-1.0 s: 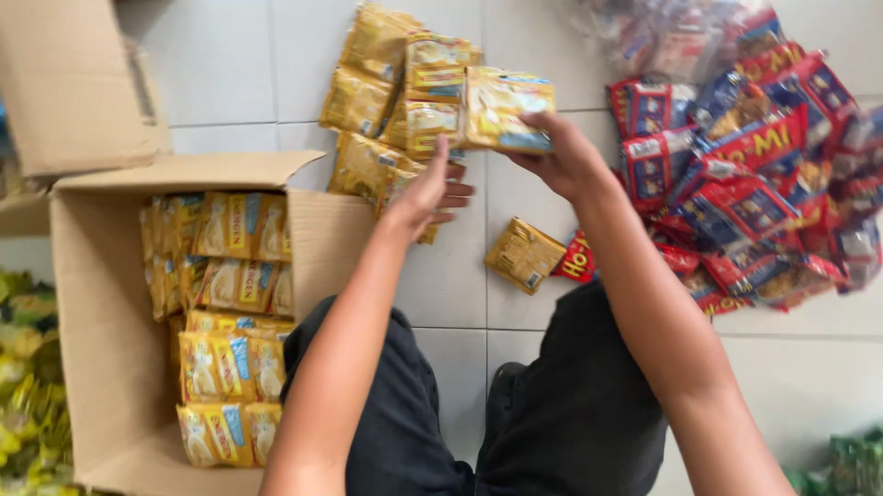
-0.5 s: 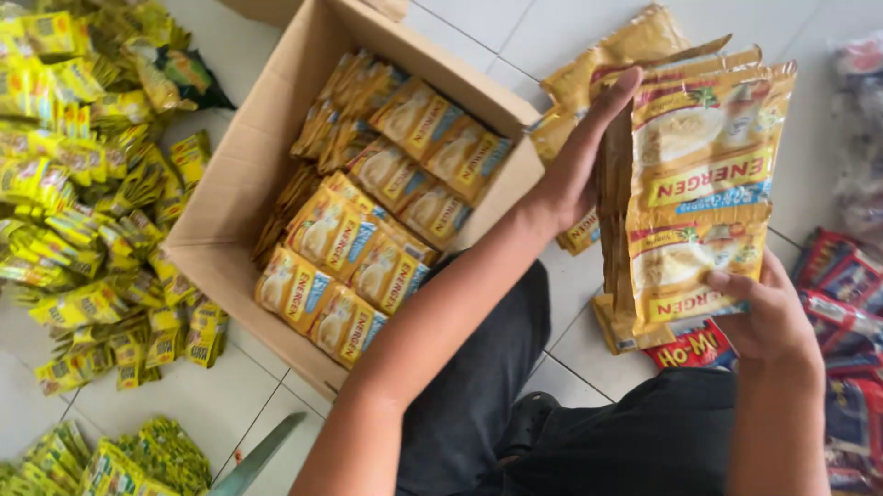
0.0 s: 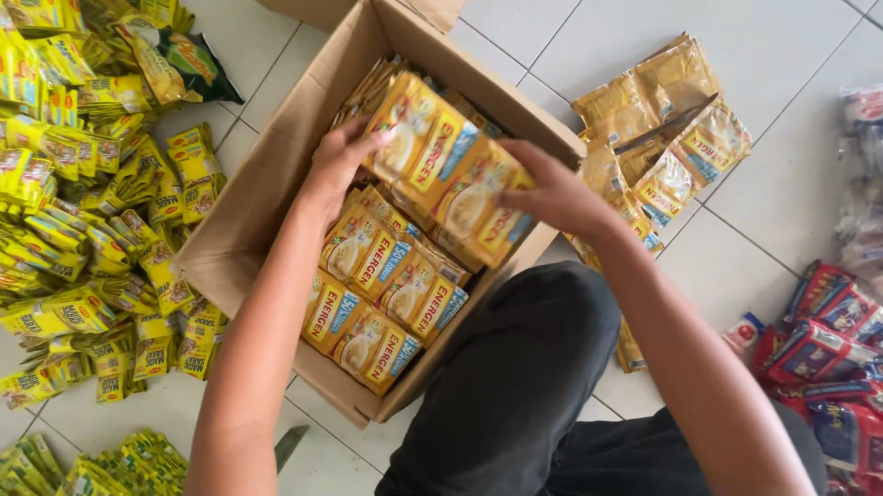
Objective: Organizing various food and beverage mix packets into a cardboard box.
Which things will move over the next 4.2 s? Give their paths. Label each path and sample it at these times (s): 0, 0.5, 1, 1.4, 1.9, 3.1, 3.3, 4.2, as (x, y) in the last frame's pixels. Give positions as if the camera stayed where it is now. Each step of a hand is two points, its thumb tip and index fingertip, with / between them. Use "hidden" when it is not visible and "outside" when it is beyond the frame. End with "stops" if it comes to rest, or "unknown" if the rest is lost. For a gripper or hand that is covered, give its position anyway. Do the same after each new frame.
stack of yellow Energen sachets: (448, 168) (441, 199) (455, 193) (574, 217) stops
stack of yellow Energen sachets: (693, 160) (693, 160) (693, 160) (693, 160) (693, 160) (691, 197) (706, 200) (666, 205)
left hand: (385, 137)/(384, 117) (444, 156)/(421, 113) (456, 167)/(434, 129) (527, 126)/(499, 73) (702, 182)/(674, 176) (670, 189)/(638, 195) (704, 164)/(709, 201) (661, 158)/(635, 150)
right hand: (496, 199)/(493, 140) (455, 257)/(472, 175) (476, 229)/(484, 177) (709, 258)/(726, 235) (689, 224)/(687, 219) (741, 229)/(733, 216) (782, 238)/(749, 221) (794, 261)/(756, 218)

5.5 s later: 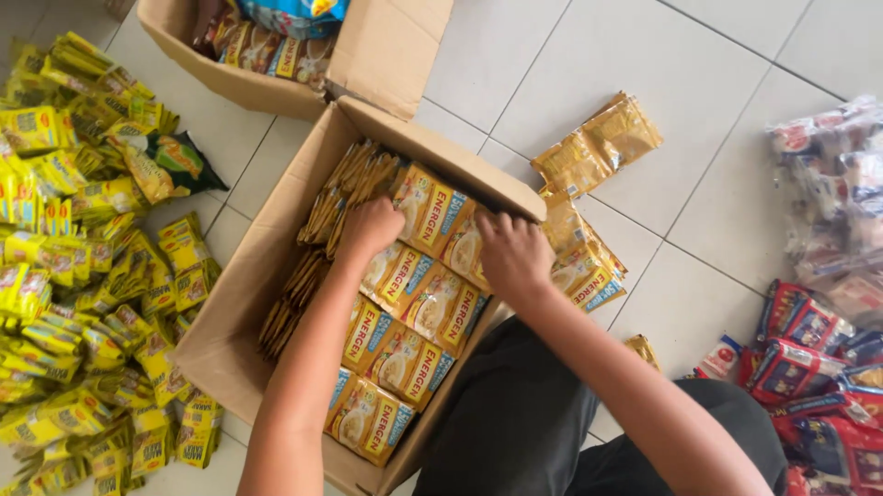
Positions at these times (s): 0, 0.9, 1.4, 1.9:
stack of yellow Energen sachets: (455, 230) (433, 225) (409, 177) (409, 177)
folded bundle of yellow Energen sachets: (579, 259) (579, 259) (579, 259) (574, 234)
left hand: (398, 205)/(391, 209) (464, 218)/(429, 166) (612, 184)/(600, 131) (569, 209)/(565, 179)
right hand: (486, 249)/(479, 212) (484, 259)/(487, 221) (614, 255)/(623, 255) (579, 262)/(584, 265)

